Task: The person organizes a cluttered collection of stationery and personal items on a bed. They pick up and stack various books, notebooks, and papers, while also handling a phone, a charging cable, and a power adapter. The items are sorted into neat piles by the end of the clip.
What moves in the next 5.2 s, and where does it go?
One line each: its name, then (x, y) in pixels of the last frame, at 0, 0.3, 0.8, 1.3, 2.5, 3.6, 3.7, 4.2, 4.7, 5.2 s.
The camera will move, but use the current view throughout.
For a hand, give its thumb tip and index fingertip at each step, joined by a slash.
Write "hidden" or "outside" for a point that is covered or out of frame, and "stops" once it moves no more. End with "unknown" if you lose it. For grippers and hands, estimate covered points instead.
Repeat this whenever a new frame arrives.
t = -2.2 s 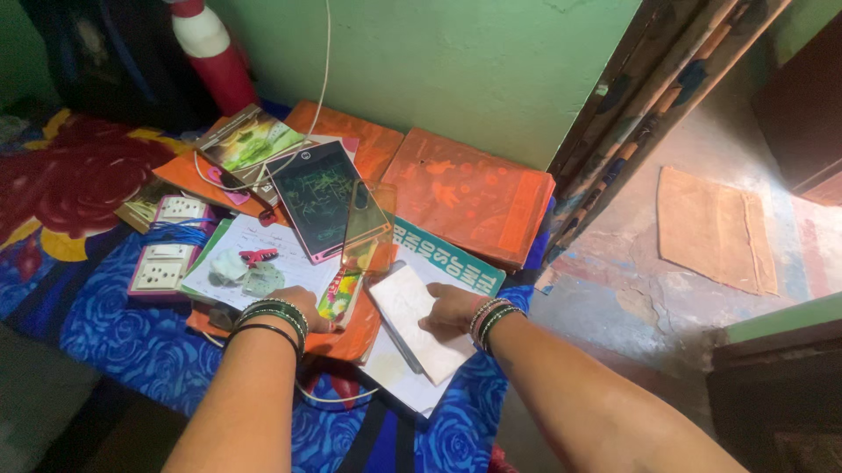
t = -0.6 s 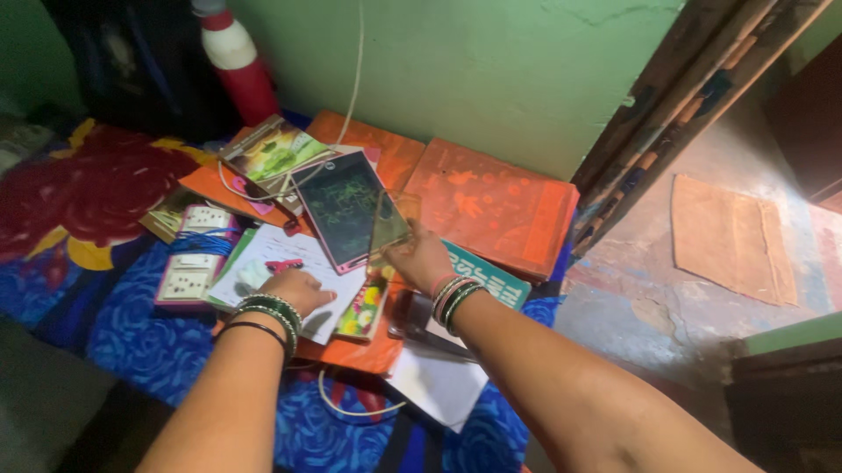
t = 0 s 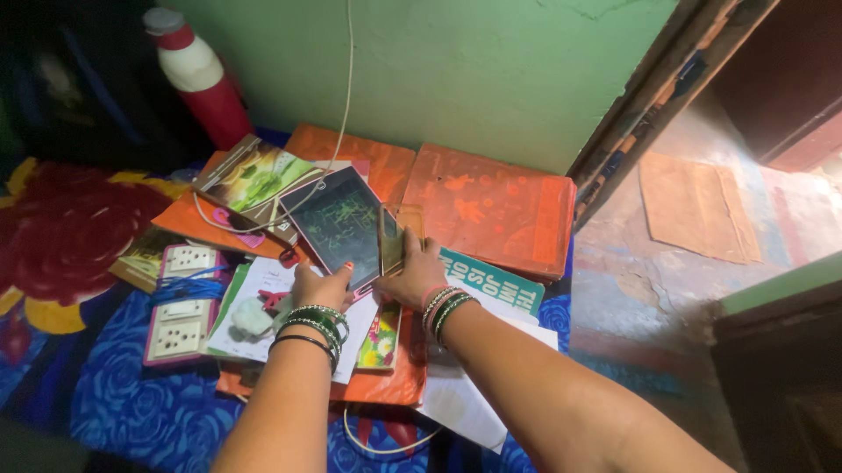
clear amber phone case: (401, 236) (422, 229) (431, 233) (425, 254) stops
pink LCD writing tablet: (339, 229) (358, 238) (344, 284) (330, 316) (67, 331) (41, 324) stops
pink power strip with blue cord: (184, 302) (184, 302) (184, 302) (184, 302) (184, 302) (177, 284) (178, 286) (183, 300) (188, 293) (133, 292)
left hand: (350, 267)/(317, 261) (354, 266)/(351, 279) (302, 295)/(305, 307) (282, 319)/(293, 327) (100, 330)/(120, 337) (239, 321)/(165, 301) (242, 327)/(165, 303) (196, 321)/(156, 337) (170, 309)/(174, 324) (105, 307)/(106, 318)
right hand: (379, 291)/(415, 227) (405, 258)/(437, 216) (417, 268)/(439, 222) (368, 253)/(383, 261) (269, 321)/(265, 300) (270, 320)/(263, 287) (274, 318)/(268, 285) (281, 325)/(265, 297) (290, 346)/(265, 292) (287, 351)/(261, 294)

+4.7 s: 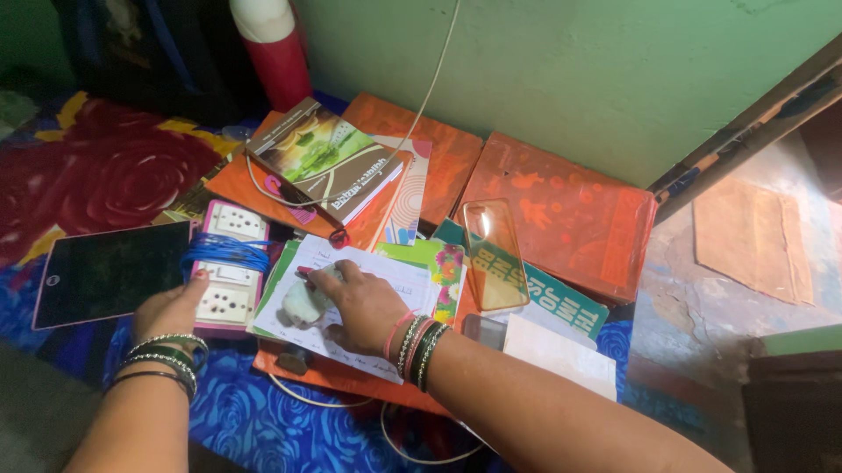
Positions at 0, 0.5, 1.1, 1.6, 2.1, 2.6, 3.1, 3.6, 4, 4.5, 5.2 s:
pink power strip with blue cord: (229, 263) (177, 257) (64, 246) (113, 233) (89, 240) stops
white charging cable: (421, 112) (421, 112) (421, 112) (421, 112) (421, 112) (421, 112) (422, 111) (448, 110) (448, 103) (523, 83) (559, 42)
left hand: (207, 275)/(208, 290) (146, 266)/(145, 276) (46, 248)/(61, 259) (87, 245)/(107, 272) (183, 207)/(149, 197) (307, 219)/(252, 188) (306, 232)/(301, 216) (289, 195)/(289, 192) (278, 144)/(274, 139) (340, 74)/(335, 70) outside
right hand: (331, 335)/(313, 275) (327, 340)/(308, 277) (327, 332)/(306, 274) (322, 328)/(311, 268) (314, 328)/(307, 259) (365, 239)/(393, 217) (349, 246)/(371, 227) (354, 240)/(370, 224) (347, 234)/(362, 218) (392, 157)/(419, 130) (552, 77)/(585, 77)

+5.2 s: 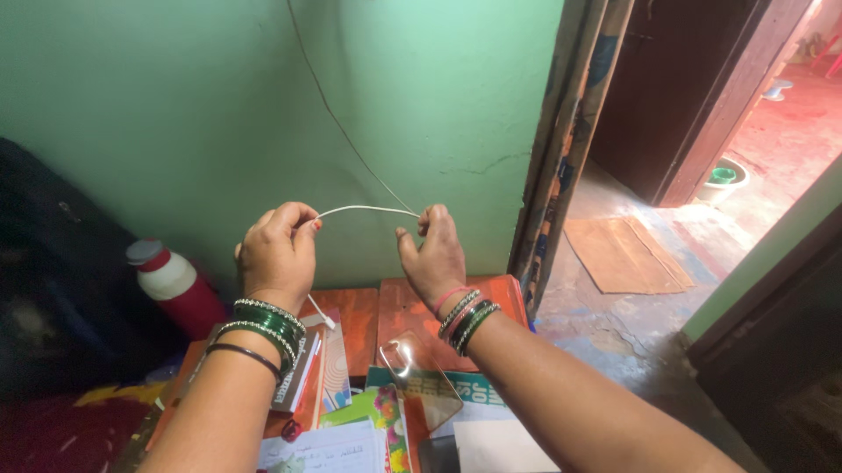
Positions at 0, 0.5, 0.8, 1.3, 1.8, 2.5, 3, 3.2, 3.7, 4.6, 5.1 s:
clear amber phone case: (421, 381) (421, 381) (421, 381) (421, 381) (421, 381) (421, 381) (421, 381) (421, 381) (416, 358) (368, 384) (320, 441)
white charging cable: (395, 208) (422, 204) (438, 207) (456, 200) (428, 202) (316, 239) (201, 266) (233, 305) (296, 299) stops
left hand: (313, 220)/(311, 221) (362, 199)/(361, 201) (396, 219)/(393, 214) (432, 283)/(429, 279) (478, 307)/(475, 306) (191, 336)/(187, 339) (121, 467)/outside outside (271, 410)/(259, 411) (301, 433)/(286, 400) (298, 467)/(277, 441)
right hand: (400, 231)/(422, 221) (443, 207)/(450, 210) (456, 216)/(459, 213) (488, 255)/(479, 214) (511, 295)/(496, 292) (404, 334)/(401, 326) (372, 381)/(370, 360) (369, 386)/(367, 363) (374, 397)/(375, 381) (380, 414)/(391, 360) (333, 467)/(337, 400)

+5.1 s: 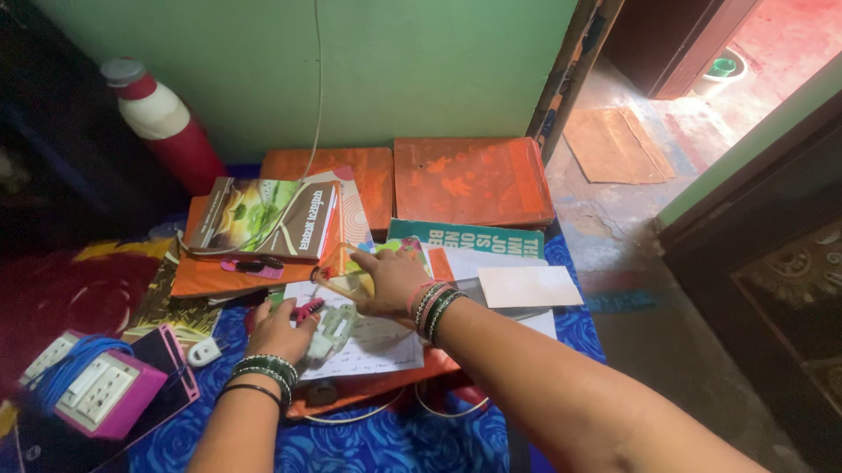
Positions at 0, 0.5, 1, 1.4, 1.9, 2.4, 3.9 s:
clear amber phone case: (353, 275) (366, 276) (369, 280) (399, 289) stops
red clothes peg: (307, 311) (308, 310) (315, 320) (300, 318) (288, 333) hidden hidden
gray-green clip: (337, 325) (341, 320) (340, 317) (338, 316) (313, 304) (264, 297) hidden
white clip: (318, 346) (315, 332) (306, 340) (299, 346) (292, 353) (273, 335) hidden
left hand: (317, 316)/(292, 296) (345, 339)/(309, 299) (332, 342)/(312, 310) (313, 330)/(300, 317) (274, 322)/(288, 328) (272, 296)/(274, 293) (179, 262)/(149, 235)
right hand: (358, 306)/(356, 252) (376, 306)/(372, 254) (375, 316)/(376, 273) (358, 341)/(319, 298) (320, 322)/(317, 289) (281, 313)/(274, 282) (260, 264)/(263, 254)

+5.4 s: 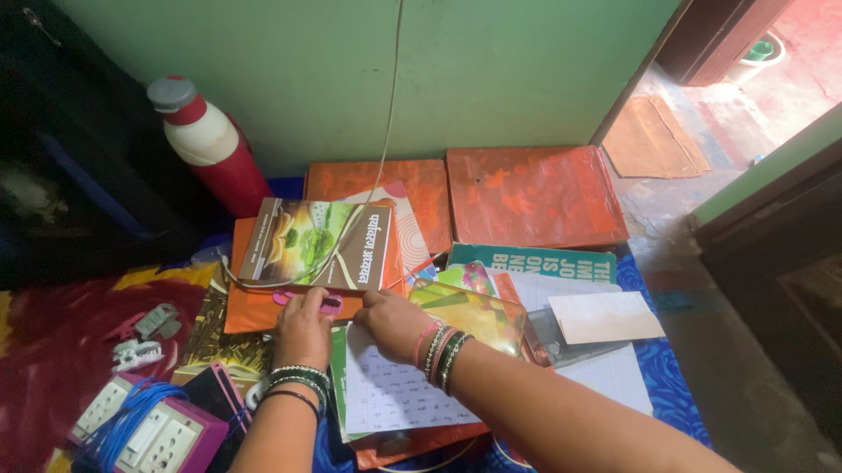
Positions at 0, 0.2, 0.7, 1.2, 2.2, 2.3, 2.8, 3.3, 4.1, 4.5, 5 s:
dark hair clip: (326, 301) (324, 298) (328, 322) (282, 338) (287, 334) (287, 334) (293, 337) (293, 335) (295, 336) (295, 333) (296, 328)
left hand: (332, 318)/(325, 296) (329, 320)/(322, 291) (326, 322)/(314, 319) (282, 351)/(271, 351) (292, 339)/(293, 340) (295, 345)/(299, 342) (298, 341)/(301, 334) (286, 347)/(294, 331) (289, 334)/(295, 327) (274, 320)/(297, 321) (288, 318)/(301, 325)
right hand: (370, 329)/(360, 325) (372, 327)/(364, 327) (368, 323)/(360, 323) (303, 353)/(298, 347) (284, 348)/(284, 342) (285, 354)/(286, 345) (293, 340)/(290, 340) (284, 352)/(281, 350) (290, 345)/(283, 340) (264, 377)/(266, 345) (309, 330)/(301, 320)

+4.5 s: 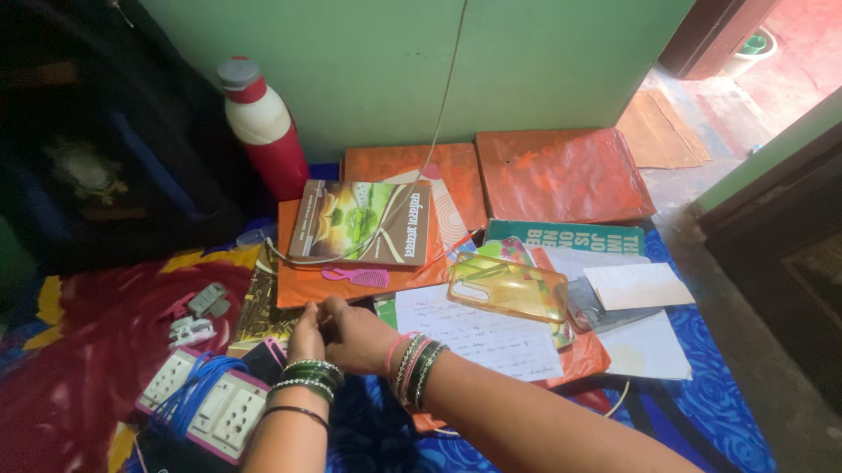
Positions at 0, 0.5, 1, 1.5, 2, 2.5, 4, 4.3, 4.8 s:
small red hair claw: hidden (339, 339) (337, 342) (331, 338) (302, 312) (287, 303) hidden hidden hidden
dark hair clip: (339, 311) (341, 306) (342, 307) (343, 308) (332, 316) (334, 317) (283, 290) (281, 292) hidden
left hand: (310, 304)/(332, 305) (329, 299)/(340, 306) (332, 309)/(343, 302) (332, 315)/(330, 306) (293, 283)/(298, 283) (271, 275)/(275, 276) (224, 325)/(203, 323) (239, 337)/(198, 302) (237, 341)/(232, 310)
right hand: (324, 347)/(322, 318) (361, 303)/(352, 295) (345, 320)/(340, 312) (344, 319)/(351, 309) (349, 322)/(350, 313) (354, 321)/(361, 315) (283, 267)/(272, 281) (286, 270)/(274, 286) (249, 290)/(254, 292)

